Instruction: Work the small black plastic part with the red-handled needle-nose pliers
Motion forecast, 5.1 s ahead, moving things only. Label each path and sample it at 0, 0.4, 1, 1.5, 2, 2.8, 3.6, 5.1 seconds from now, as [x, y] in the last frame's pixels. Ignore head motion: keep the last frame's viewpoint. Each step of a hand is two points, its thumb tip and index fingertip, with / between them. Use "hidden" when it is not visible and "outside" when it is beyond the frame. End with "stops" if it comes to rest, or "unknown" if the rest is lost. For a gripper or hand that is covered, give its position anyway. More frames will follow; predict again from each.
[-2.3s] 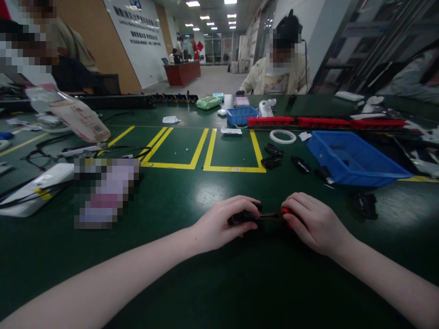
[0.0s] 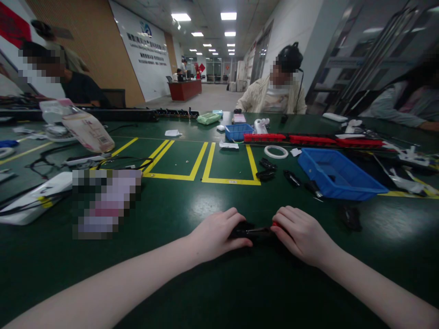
red-handled needle-nose pliers: [274, 227] [274, 228] [274, 227] [273, 227] [274, 227] [273, 228] [283, 229] [290, 223]
left hand: [251, 247]/[246, 226] [252, 249]/[246, 230] [251, 247]/[246, 229] [248, 246]/[247, 229] [248, 246]/[247, 229] [248, 245]/[247, 229] [247, 244]/[246, 225] [244, 237]/[244, 217]
right hand: [272, 225]/[275, 230] [274, 227]/[277, 230] [272, 226]/[275, 229] [271, 227]/[274, 230] [271, 227]/[275, 230] [271, 229]/[268, 224] [281, 235]/[274, 211] [297, 239]/[295, 213]

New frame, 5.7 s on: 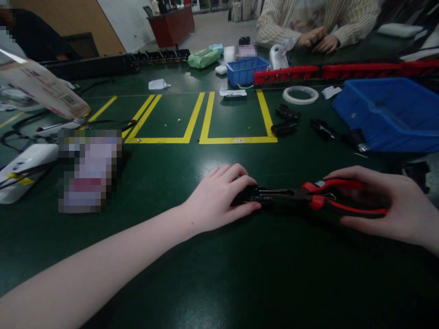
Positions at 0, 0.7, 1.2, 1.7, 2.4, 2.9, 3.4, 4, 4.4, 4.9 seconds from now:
red-handled needle-nose pliers: [317, 196] [311, 200] [316, 204] [314, 203] [313, 205] [314, 207] [312, 208] [308, 207] stops
small black plastic part: [250, 196] [250, 195] [253, 194] [251, 193] [247, 201] [248, 207] [246, 207] [243, 208] [243, 204] [244, 204]
left hand: [259, 207]/[255, 187] [259, 205]/[256, 187] [256, 207]/[260, 182] [254, 206]/[258, 184] [265, 228]/[260, 170] [254, 229]/[274, 189] [258, 236]/[265, 187] [258, 240]/[262, 188] [258, 236]/[259, 186] [260, 236]/[262, 183]
right hand: [332, 215]/[326, 182] [329, 218]/[324, 185] [335, 217]/[326, 186] [331, 219]/[325, 188] [335, 216]/[329, 186] [334, 218]/[325, 190] [332, 221]/[330, 188] [328, 221]/[320, 192] [328, 221]/[322, 190] [330, 218]/[327, 188]

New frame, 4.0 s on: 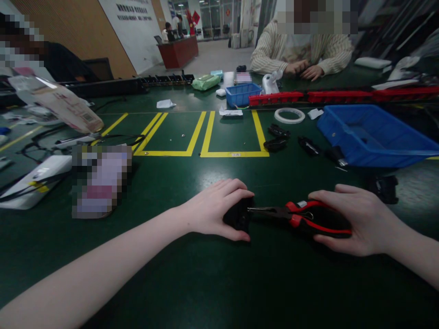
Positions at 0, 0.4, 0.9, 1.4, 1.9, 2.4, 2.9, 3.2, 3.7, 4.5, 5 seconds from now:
right hand: [313, 227]/[305, 201] [313, 227]/[305, 199] [314, 225]/[310, 197] [315, 226]/[311, 198] [316, 226]/[312, 196] [314, 227]/[311, 196] [316, 227]/[313, 196] [318, 226]/[314, 196] [316, 230]/[311, 201] stops

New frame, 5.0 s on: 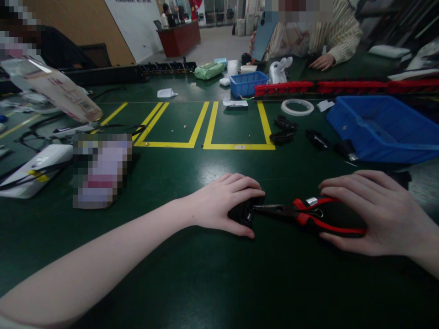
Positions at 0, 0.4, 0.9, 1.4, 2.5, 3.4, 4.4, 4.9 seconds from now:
red-handled needle-nose pliers: [304, 212] [305, 208] [305, 212] [308, 204] [307, 209] [306, 213] stops
small black plastic part: [243, 211] [243, 209] [243, 209] [243, 209] [243, 209] [243, 210] [246, 201] [249, 202]
left hand: [254, 241]/[266, 196] [254, 236]/[266, 192] [255, 236]/[264, 191] [256, 238]/[263, 191] [257, 239]/[262, 190] [253, 238]/[263, 192] [250, 212]/[261, 192] [250, 211]/[262, 192]

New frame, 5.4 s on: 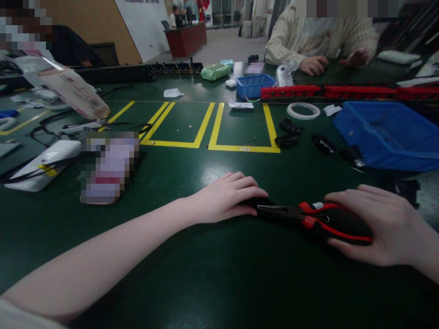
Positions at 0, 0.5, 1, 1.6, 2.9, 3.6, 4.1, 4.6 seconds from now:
red-handled needle-nose pliers: [310, 216] [311, 215] [311, 216] [307, 215] [307, 213] [305, 206] [315, 204] [314, 209]
left hand: [255, 214]/[266, 199] [255, 214]/[266, 198] [255, 213]/[266, 198] [254, 213]/[265, 197] [255, 213]/[264, 200] [255, 214]/[262, 204] [253, 212]/[256, 206] [254, 212]/[260, 207]
right hand: [328, 231]/[323, 202] [330, 230]/[325, 202] [329, 231]/[331, 204] [324, 230]/[319, 203] [325, 228]/[317, 200] [313, 219]/[303, 186] [318, 213]/[326, 189] [316, 220]/[322, 195]

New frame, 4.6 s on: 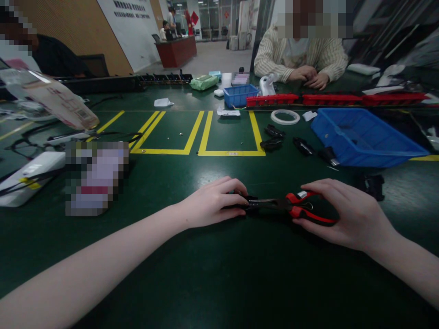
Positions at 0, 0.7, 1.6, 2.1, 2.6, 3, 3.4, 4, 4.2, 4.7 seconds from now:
left hand: [242, 212]/[247, 207] [242, 213]/[249, 207] [242, 215]/[240, 209] [241, 215]/[240, 210] [241, 216]/[240, 211] [242, 216]/[240, 210] [243, 216]/[243, 207] [243, 215]/[252, 196] stops

